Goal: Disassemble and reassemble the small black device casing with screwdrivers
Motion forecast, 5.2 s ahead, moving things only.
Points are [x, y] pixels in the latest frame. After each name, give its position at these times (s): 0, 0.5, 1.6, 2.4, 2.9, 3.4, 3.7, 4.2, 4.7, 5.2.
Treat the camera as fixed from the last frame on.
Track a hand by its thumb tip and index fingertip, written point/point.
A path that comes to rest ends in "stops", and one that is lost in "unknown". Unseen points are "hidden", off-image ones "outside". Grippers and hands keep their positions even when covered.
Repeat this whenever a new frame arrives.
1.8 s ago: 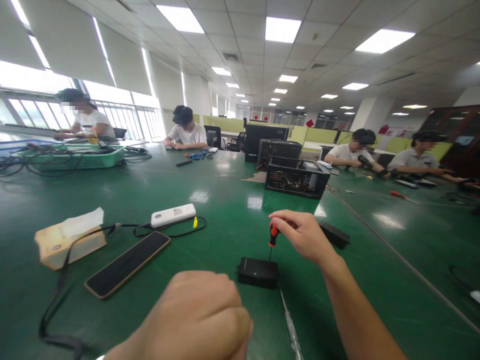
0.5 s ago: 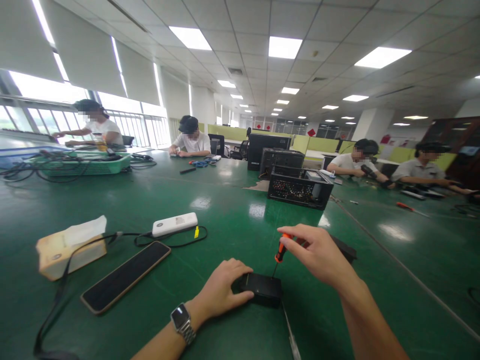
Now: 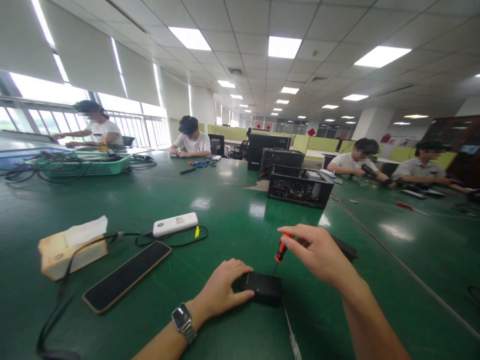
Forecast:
right hand: [284, 240]/[277, 235] [284, 240]/[277, 234] [285, 240]/[278, 235] [286, 241]/[278, 235] [285, 240]/[278, 235] [287, 242]/[279, 233] [284, 241]/[293, 248] [291, 239]/[283, 233] [291, 240]/[282, 232] [289, 243]/[292, 246]

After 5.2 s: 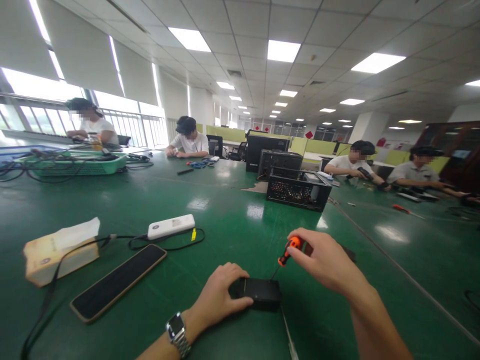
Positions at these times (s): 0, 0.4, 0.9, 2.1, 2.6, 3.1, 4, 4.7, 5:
black device casing: [259, 293] [259, 291] [259, 292] [259, 292] [259, 291] [259, 291] [258, 292] [253, 290] [242, 275]
orange and black screwdriver: [285, 256] [278, 262] [273, 265] [273, 267] [270, 268] [272, 268] [268, 268] [286, 280] [283, 276]
left hand: [252, 302]/[249, 282] [251, 301]/[249, 282] [251, 301]/[248, 282] [251, 301]/[249, 282] [251, 302]/[249, 282] [251, 302]/[249, 282] [251, 302]/[249, 282] [244, 297]/[248, 275] [240, 280]/[239, 269]
right hand: [289, 247]/[292, 250] [288, 252]/[283, 252] [282, 253]/[278, 256] [280, 260]/[278, 261] [278, 259]/[277, 261] [281, 259]/[280, 261] [265, 267]/[280, 273] [297, 289]/[296, 288] [285, 318]/[299, 325]

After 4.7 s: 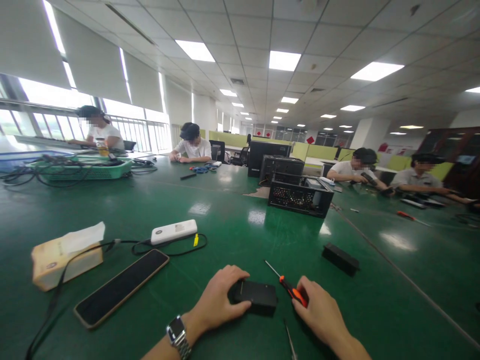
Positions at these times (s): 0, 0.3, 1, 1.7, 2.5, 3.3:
black device casing: [256, 297] [245, 282] [252, 287] [258, 307] [260, 308] [261, 294]
clear-handled screwdriver: [291, 344] [293, 348] [291, 298] [295, 310] [274, 323] [280, 310]
left hand: [246, 305]/[250, 282] [242, 287]/[242, 275] [245, 292]/[247, 275] [255, 315]/[256, 295] [258, 320]/[257, 300] [257, 311]/[257, 293]
right hand: [300, 296]/[299, 295] [288, 327]/[302, 335] [292, 296]/[292, 314] [299, 316]/[298, 322] [281, 314]/[285, 317] [274, 315]/[274, 299]

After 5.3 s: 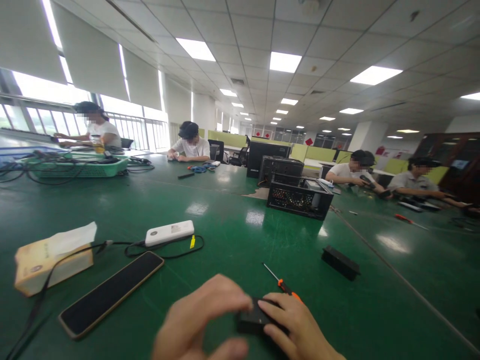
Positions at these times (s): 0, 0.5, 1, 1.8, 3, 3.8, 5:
white earbud: hidden hidden [220, 276] [197, 255] [186, 257] stops

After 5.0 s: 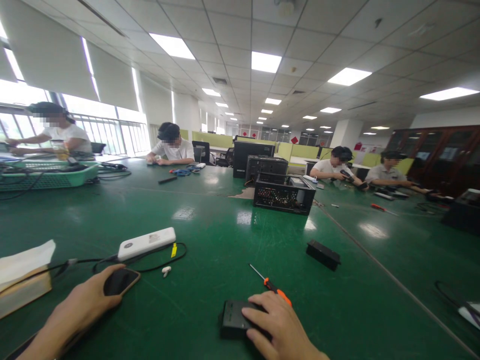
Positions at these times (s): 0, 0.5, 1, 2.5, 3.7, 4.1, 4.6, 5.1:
black device casing: [243, 320] [243, 319] [242, 319] [240, 313] [333, 256] [359, 274] [365, 283] [365, 283]
black device casing: [323, 255] [323, 255] [323, 255] [323, 255] [323, 255] [323, 255] [322, 256] [233, 318]
left hand: [115, 288]/[120, 268] [114, 287]/[121, 267] [140, 273]/[138, 259] [230, 327]/[234, 305] [212, 296]/[214, 285] [211, 293]/[213, 286] [212, 294]/[215, 288] [227, 333]/[231, 303]
right hand: [250, 335]/[242, 313] [251, 332]/[242, 314] [250, 331]/[240, 314] [252, 325]/[242, 312] [349, 260]/[348, 250] [353, 267]/[362, 265] [327, 259]/[329, 252] [250, 332]/[245, 309]

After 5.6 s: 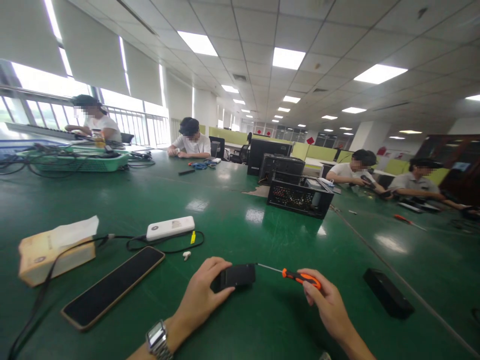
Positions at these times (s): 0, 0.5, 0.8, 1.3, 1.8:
black device casing: [237, 276] [237, 280] [237, 281] [239, 285] [257, 308]
orange and black screwdriver: [295, 276] [290, 285] [291, 282] [294, 289] [309, 305]
left hand: [231, 286]/[234, 268] [232, 289]/[236, 270] [232, 291]/[237, 272] [234, 295]/[239, 275] [250, 320]/[251, 300]
right hand: [305, 281]/[296, 273] [300, 291]/[292, 282] [302, 289]/[294, 281] [306, 301]/[295, 291] [315, 306]/[321, 300]

